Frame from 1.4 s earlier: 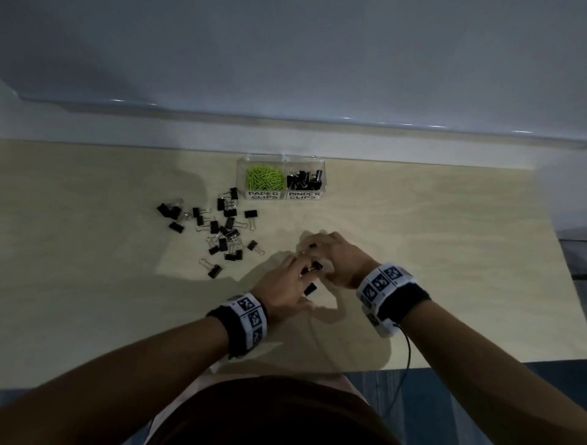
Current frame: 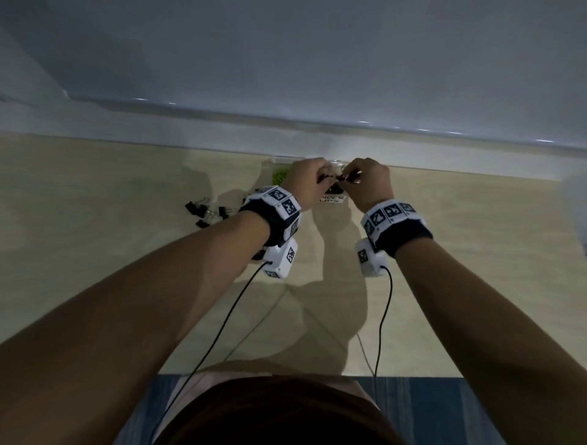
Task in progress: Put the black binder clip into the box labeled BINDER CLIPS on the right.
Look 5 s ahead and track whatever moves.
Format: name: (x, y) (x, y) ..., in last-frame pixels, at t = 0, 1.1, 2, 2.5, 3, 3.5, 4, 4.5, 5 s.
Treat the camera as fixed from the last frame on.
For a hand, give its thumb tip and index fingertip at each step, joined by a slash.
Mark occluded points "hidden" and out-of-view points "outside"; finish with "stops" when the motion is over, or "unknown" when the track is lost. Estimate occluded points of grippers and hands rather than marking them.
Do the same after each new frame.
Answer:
bunch of black binder clips: (197, 211) (244, 233) (325, 167) hidden hidden hidden hidden hidden hidden
bunch of black binder clips: hidden (277, 233) (335, 165) hidden hidden hidden hidden hidden hidden
bunch of black binder clips: hidden hidden hidden (253, 226) (259, 250) (267, 249) (320, 170) hidden hidden
black binder clip: hidden hidden hidden (281, 246) (283, 258) (304, 258) (352, 175) hidden hidden
bunch of black binder clips: hidden hidden hidden hidden hidden hidden hidden (272, 250) (242, 273)
black binder clip: hidden hidden hidden hidden hidden (287, 249) (287, 249) (287, 249) (270, 251)
left hand: (331, 178)/(331, 169) (254, 241)/(251, 227) (338, 170)/(328, 171) (239, 193)/(248, 183) (261, 274)/(268, 232) (272, 255)/(276, 246) (327, 177)/(324, 167) (306, 180)/(313, 172) (253, 286)/(251, 257)
right hand: (343, 183)/(344, 177) (272, 247)/(270, 234) (339, 171)/(344, 160) (283, 255)/(279, 221) (281, 269)/(268, 245) (302, 264)/(297, 262) (351, 178)/(351, 173) (339, 210)/(337, 201) (271, 277)/(261, 241)

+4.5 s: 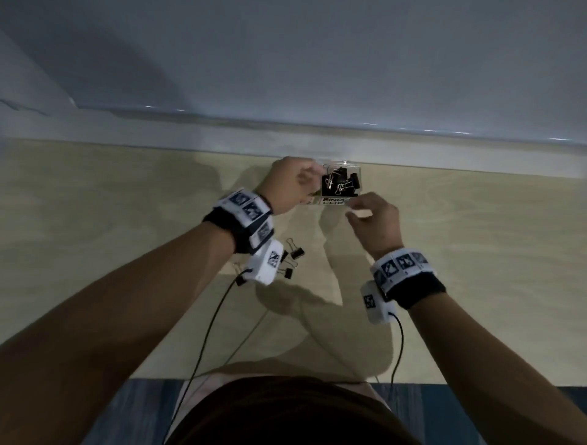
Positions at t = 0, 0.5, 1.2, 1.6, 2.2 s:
bunch of black binder clips: (283, 256) (252, 278) (284, 263) (276, 259) (343, 175)
black binder clip: (296, 253) (280, 256) (305, 267) (313, 268) (345, 259)
black binder clip: (288, 273) (288, 272) (295, 268) (301, 265) (314, 273)
left hand: (317, 184)/(324, 175) (263, 291)/(260, 262) (287, 274)/(292, 254) (276, 265)/(278, 252) (347, 181)/(348, 171)
right hand: (351, 214)/(348, 205) (281, 282)/(271, 246) (299, 278)/(292, 267) (304, 272)/(306, 257) (339, 267)/(336, 262)

